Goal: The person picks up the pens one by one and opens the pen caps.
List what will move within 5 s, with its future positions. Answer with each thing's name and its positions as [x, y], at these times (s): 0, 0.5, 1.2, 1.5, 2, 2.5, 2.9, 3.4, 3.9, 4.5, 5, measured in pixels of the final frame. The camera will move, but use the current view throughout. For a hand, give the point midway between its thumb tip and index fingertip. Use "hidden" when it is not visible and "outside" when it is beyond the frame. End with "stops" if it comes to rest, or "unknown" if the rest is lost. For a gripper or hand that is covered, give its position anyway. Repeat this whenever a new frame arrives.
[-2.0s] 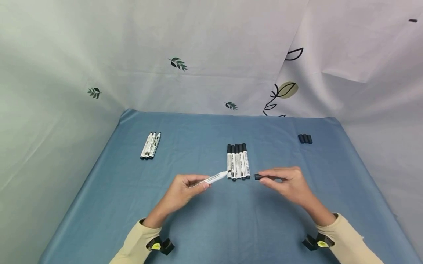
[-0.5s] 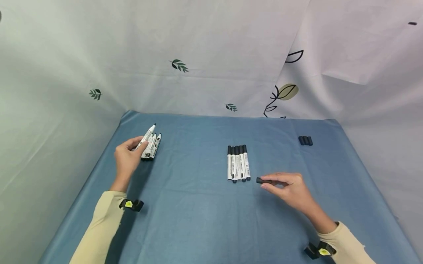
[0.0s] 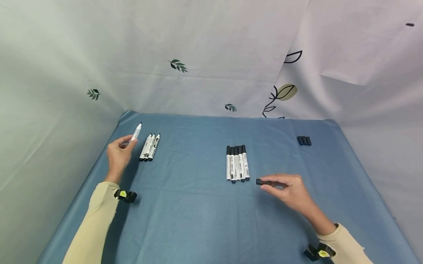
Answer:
white marker pen: [134, 136] [137, 144] [141, 145] stops
black pen cap: [263, 182] [263, 183] [264, 183] [264, 182] [263, 182] [268, 170] [281, 157] [309, 137] [319, 136] [314, 138] [311, 139]
left hand: [128, 137] [130, 144] [134, 145] [135, 145] [133, 143] [139, 143] [153, 152] [157, 166] [159, 173] [163, 176] [164, 174]
right hand: [260, 187] [260, 187] [260, 187] [261, 187] [259, 186] [267, 173] [281, 159] [310, 138] [319, 136] [315, 138] [314, 139]

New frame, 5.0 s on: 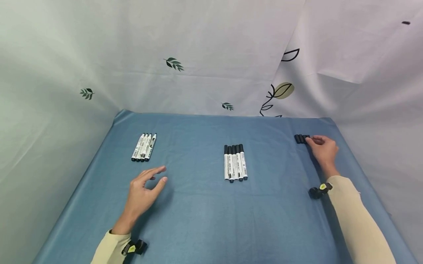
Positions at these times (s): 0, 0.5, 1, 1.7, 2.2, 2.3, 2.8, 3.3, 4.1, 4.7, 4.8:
left hand: [161, 175] [165, 169] [179, 162] [218, 158] [224, 161] [224, 162] [226, 163] [224, 164] [215, 163] [214, 169] [213, 172]
right hand: [312, 137] [299, 138] [273, 160] [263, 170] stops

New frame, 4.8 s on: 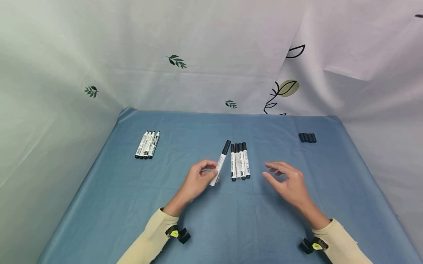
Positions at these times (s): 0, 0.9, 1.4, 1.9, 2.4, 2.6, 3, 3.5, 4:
white marker pen: [221, 163] [223, 188] [223, 191] [222, 191] [223, 190] [223, 191] [221, 192] [220, 195] [220, 196]
black pen cap: [227, 147] [241, 185] [240, 188] [239, 190] [241, 189] [240, 190] [239, 190] stops
left hand: [215, 170] [215, 192] [215, 195] [213, 194] [218, 196] [219, 198] stops
right hand: [263, 171] [244, 182] [235, 191] [234, 195] [235, 194] [234, 193] [233, 195] stops

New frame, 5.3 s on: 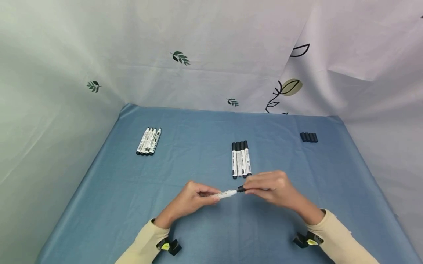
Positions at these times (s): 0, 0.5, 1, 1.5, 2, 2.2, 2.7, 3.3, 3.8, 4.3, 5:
white marker pen: [221, 195] [215, 191] [210, 184] [172, 157] [140, 137] [135, 135] [134, 134] [137, 138] [140, 139] stops
black pen cap: [245, 188] [257, 178] [268, 172] [273, 173] [274, 175] [274, 176] [274, 177] [274, 178] [273, 179] [273, 177] [280, 169]
left hand: [218, 201] [212, 196] [206, 188] [168, 156] [132, 137] [126, 135] [125, 132] [129, 135] [132, 136] [133, 137] [127, 131]
right hand: [242, 194] [256, 183] [266, 177] [270, 177] [272, 179] [272, 180] [273, 182] [272, 183] [272, 183] [272, 182] [280, 172]

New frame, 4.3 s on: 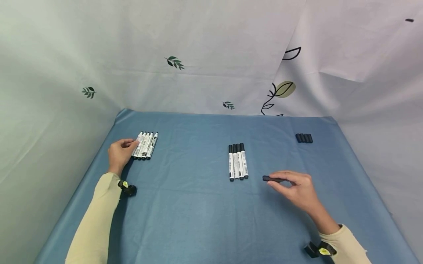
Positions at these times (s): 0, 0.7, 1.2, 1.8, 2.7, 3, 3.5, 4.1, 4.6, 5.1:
black pen cap: [270, 178] [276, 170] [286, 159] [313, 139] [319, 136] [318, 136] [316, 136] [314, 138] stops
left hand: [129, 141] [123, 136] [144, 144] [171, 171] [174, 176] [175, 177] [176, 176] [178, 175] [185, 166] [206, 154]
right hand: [268, 183] [275, 172] [288, 161] [314, 140] [321, 136] [320, 136] [318, 137] [318, 136] [311, 137] [290, 153]

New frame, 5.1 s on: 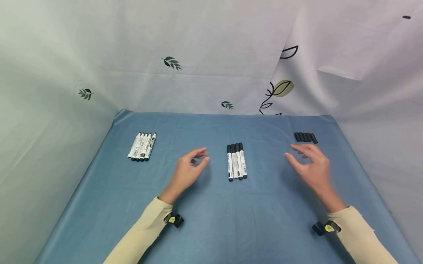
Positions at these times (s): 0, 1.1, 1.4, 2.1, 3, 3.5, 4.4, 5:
white marker pen with black cap: [229, 163] [229, 162] [230, 162] [228, 163] [226, 167] [230, 190] [227, 191] [227, 192]
left hand: [205, 154] [229, 160] [229, 160] [226, 161] [222, 171] [226, 193] [222, 194] [222, 197]
right hand: [289, 152] [264, 176] [263, 176] [265, 176] [264, 176] [253, 180] [237, 192] [238, 193]

